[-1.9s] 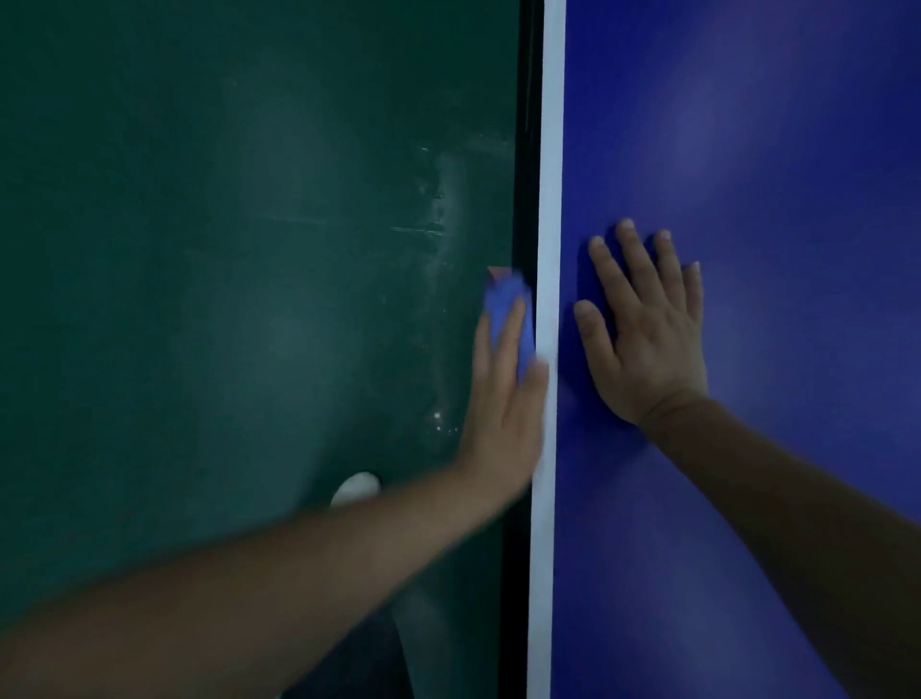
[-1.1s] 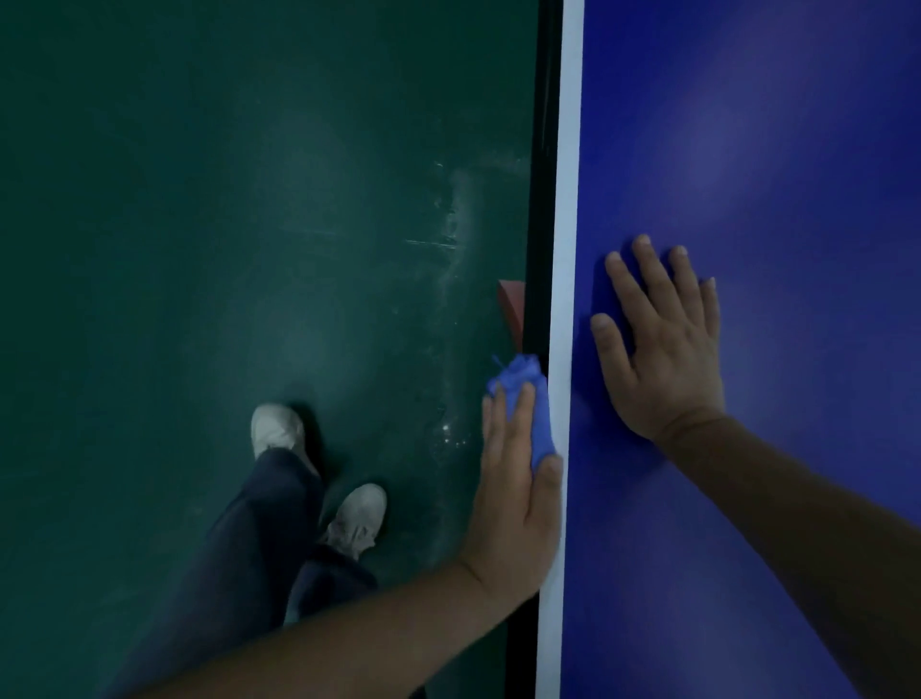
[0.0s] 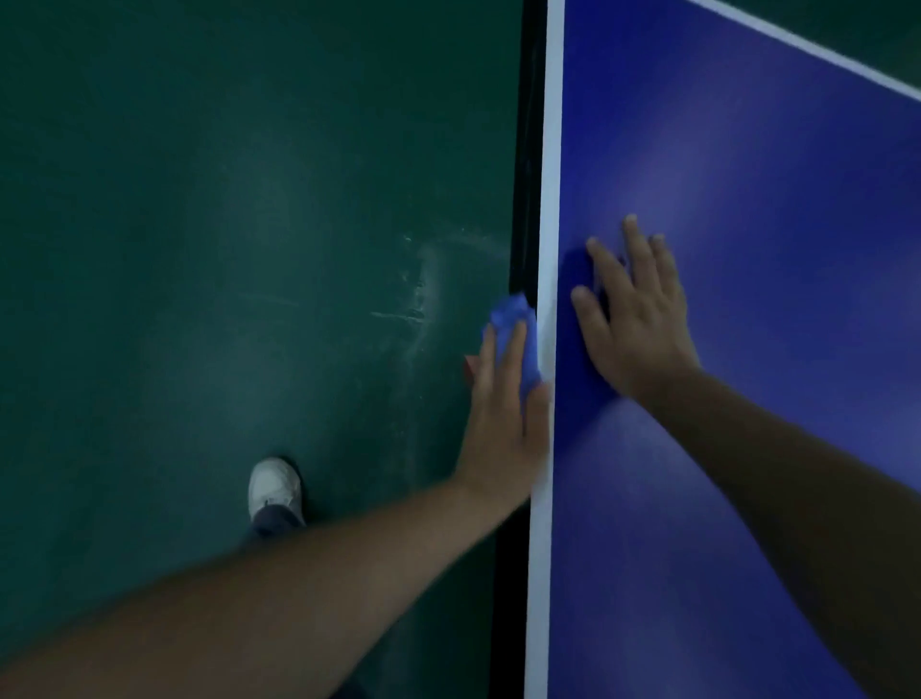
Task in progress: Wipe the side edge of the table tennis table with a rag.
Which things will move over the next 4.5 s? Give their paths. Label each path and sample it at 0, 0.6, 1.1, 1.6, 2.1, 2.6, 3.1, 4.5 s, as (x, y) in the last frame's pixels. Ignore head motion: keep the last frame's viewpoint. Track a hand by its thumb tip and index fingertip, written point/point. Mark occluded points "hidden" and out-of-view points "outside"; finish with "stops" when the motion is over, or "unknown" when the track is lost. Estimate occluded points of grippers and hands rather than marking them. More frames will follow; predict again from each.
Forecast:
blue rag: (514, 334) (521, 160) (521, 134) (511, 244) (515, 218) (526, 33) outside outside
left hand: (539, 374)/(515, 317) (542, 182)/(521, 146) (536, 154)/(516, 119) (538, 266)/(519, 226) (553, 251)/(529, 203) (548, 59)/(529, 20) outside outside
right hand: (582, 287)/(598, 242) (585, 248)/(600, 207) (587, 250)/(599, 210) (585, 252)/(599, 211) (582, 257)/(596, 219) (594, 20)/outside (594, 24)/(611, 0) (593, 32)/(610, 13)

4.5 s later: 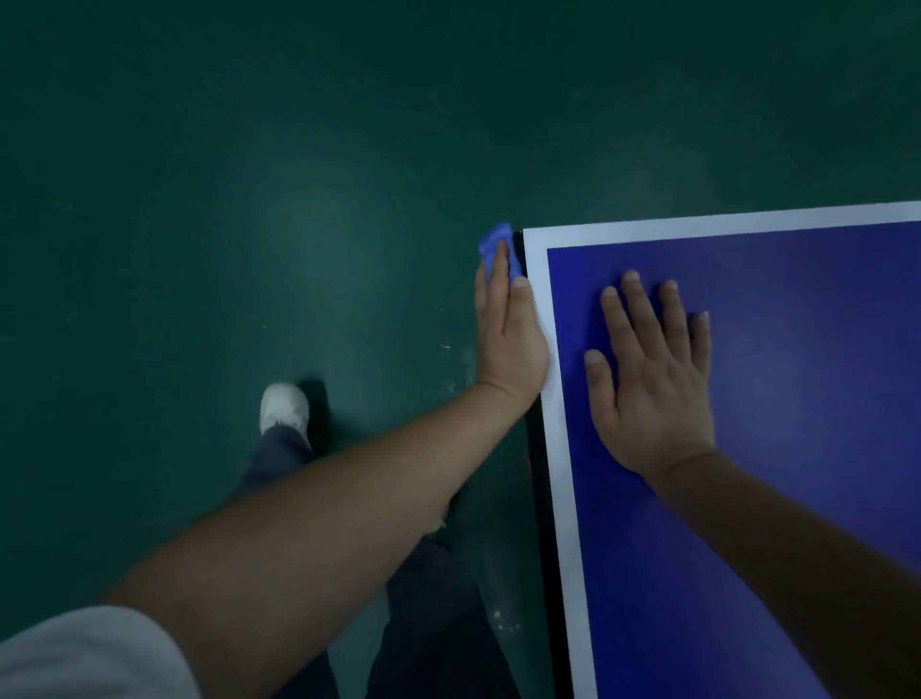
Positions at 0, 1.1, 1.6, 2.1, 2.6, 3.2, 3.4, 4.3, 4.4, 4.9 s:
blue rag: (499, 251) (608, 208) (607, 190) (725, 186) (770, 199) (778, 197) (688, 196) (904, 194) (896, 188) outside
left hand: (511, 280)/(499, 247) (591, 208)/(622, 191) (583, 202)/(624, 182) (702, 203)/(754, 181) (749, 214)/(788, 201) (760, 217)/(804, 200) (669, 222)/(711, 200) (880, 219)/outside (877, 218)/outside outside
right hand: (599, 349)/(619, 292) (709, 254)/(762, 257) (705, 248)/(777, 261) (708, 249)/(774, 269) (712, 254)/(774, 275) (710, 257)/(772, 273) (709, 256)/(772, 274) (919, 234)/outside (917, 236)/outside (914, 237)/outside

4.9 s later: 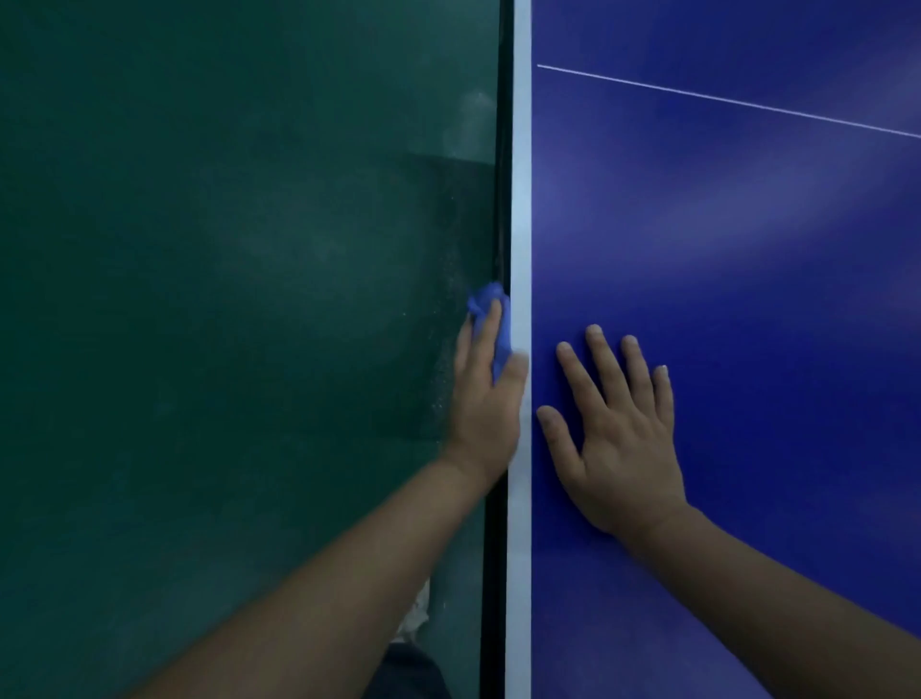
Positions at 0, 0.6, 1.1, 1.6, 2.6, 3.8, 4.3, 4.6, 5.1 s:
blue rag: (492, 320) (488, 335) (487, 290) (494, 221) (486, 204) (492, 129) (490, 153) (502, 10) (500, 1)
left hand: (517, 351)/(500, 296) (514, 360)/(491, 309) (505, 311)/(492, 268) (509, 249)/(494, 204) (521, 226)/(498, 178) (518, 154)/(500, 107) (520, 181)/(492, 134) (516, 28)/(494, 6) (522, 15)/outside
right hand: (548, 407)/(567, 346) (546, 406)/(563, 343) (545, 406)/(565, 343) (548, 407)/(569, 346) (542, 156)/(551, 120) (540, 158)/(551, 123) (538, 162)/(551, 133) (555, 19)/outside outside

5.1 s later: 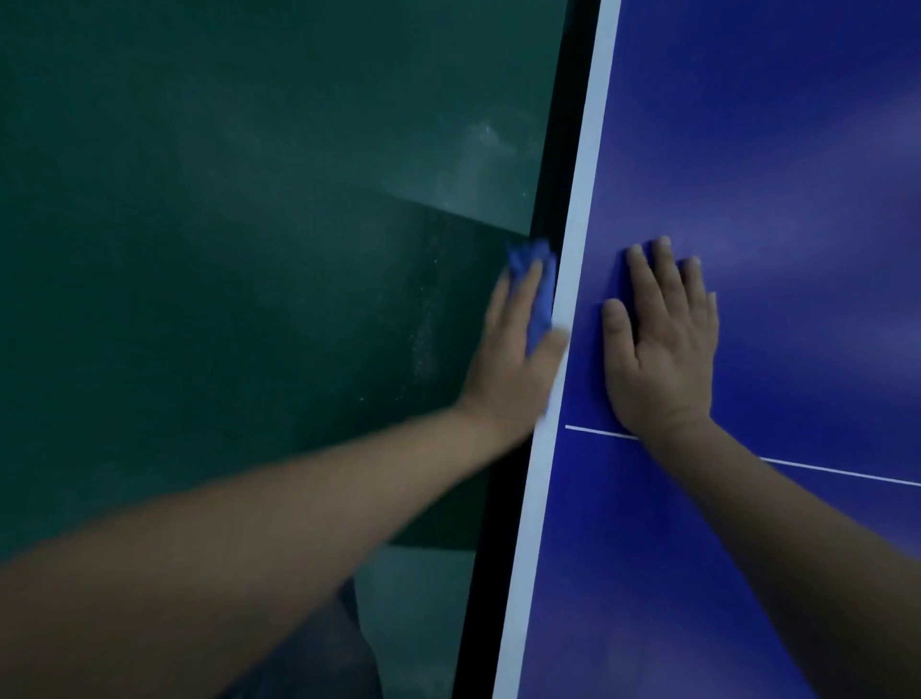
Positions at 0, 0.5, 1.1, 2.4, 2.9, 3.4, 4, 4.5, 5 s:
blue rag: (534, 282) (525, 337) (527, 313) (562, 65) (563, 66) outside outside outside outside
left hand: (559, 318)/(539, 246) (559, 371)/(541, 300) (558, 354)/(541, 281) (596, 90)/(574, 34) (591, 97)/(576, 47) outside outside outside outside
right hand: (616, 303)/(636, 249) (619, 299)/(640, 248) (619, 299)/(639, 248) (637, 38)/(655, 2) (638, 45)/(654, 12) (633, 44)/(651, 17) outside outside outside

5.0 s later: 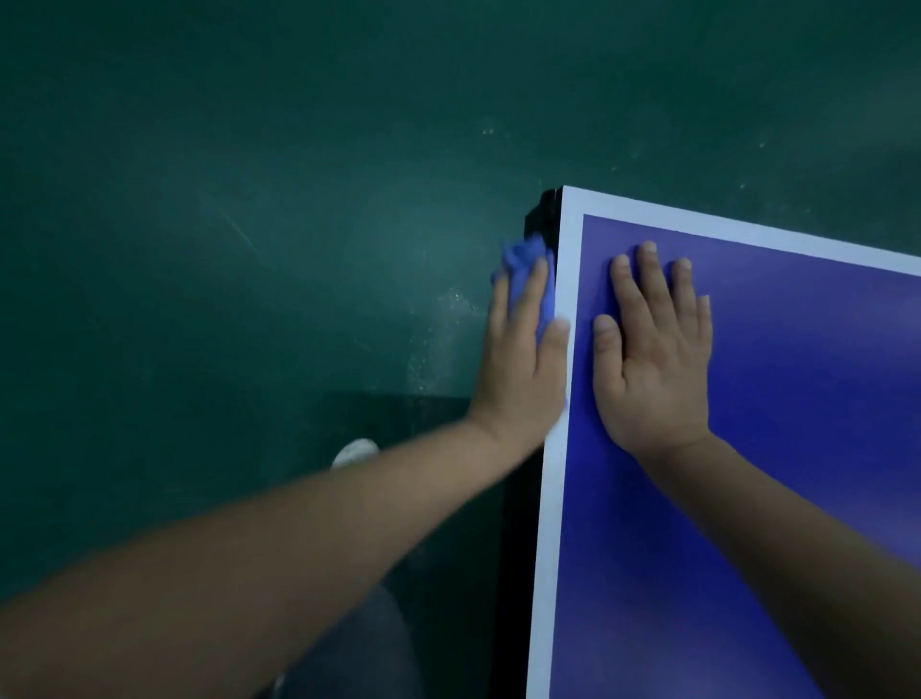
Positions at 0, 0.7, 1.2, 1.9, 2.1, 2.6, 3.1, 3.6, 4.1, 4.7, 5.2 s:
blue rag: (530, 277) (507, 267) (535, 221) (641, 188) (743, 216) (718, 210) (726, 194) (787, 216) (911, 252) outside outside
left hand: (559, 312)/(538, 248) (501, 253)/(502, 231) (544, 227)/(536, 190) (619, 188)/(655, 187) (726, 221)/(754, 202) (699, 227)/(740, 203) (705, 206)/(735, 204) (778, 226)/(793, 222) (905, 261)/(904, 258) outside outside
right hand: (612, 315)/(628, 259) (613, 319)/(630, 263) (679, 217)/(711, 204) (695, 231)/(754, 247) (697, 233)/(753, 253) (742, 270)/(777, 308) (866, 276)/(893, 297) (897, 288)/outside (890, 289)/(913, 315) (887, 288)/(907, 315) outside

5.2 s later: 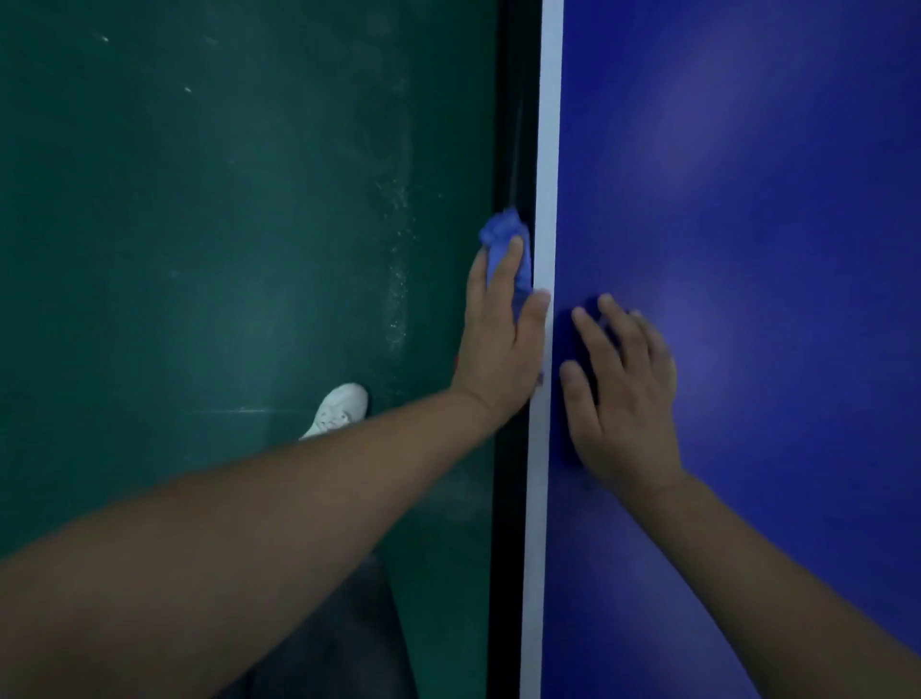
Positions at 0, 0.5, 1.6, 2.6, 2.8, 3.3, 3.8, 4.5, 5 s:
blue rag: (508, 248) (510, 180) (514, 128) outside outside outside outside outside outside
left hand: (534, 285)/(511, 236) (543, 212)/(517, 158) (554, 171)/(523, 106) outside outside outside outside outside outside
right hand: (572, 361)/(583, 313) (582, 101)/(598, 48) (579, 110)/(602, 58) outside outside outside outside outside outside

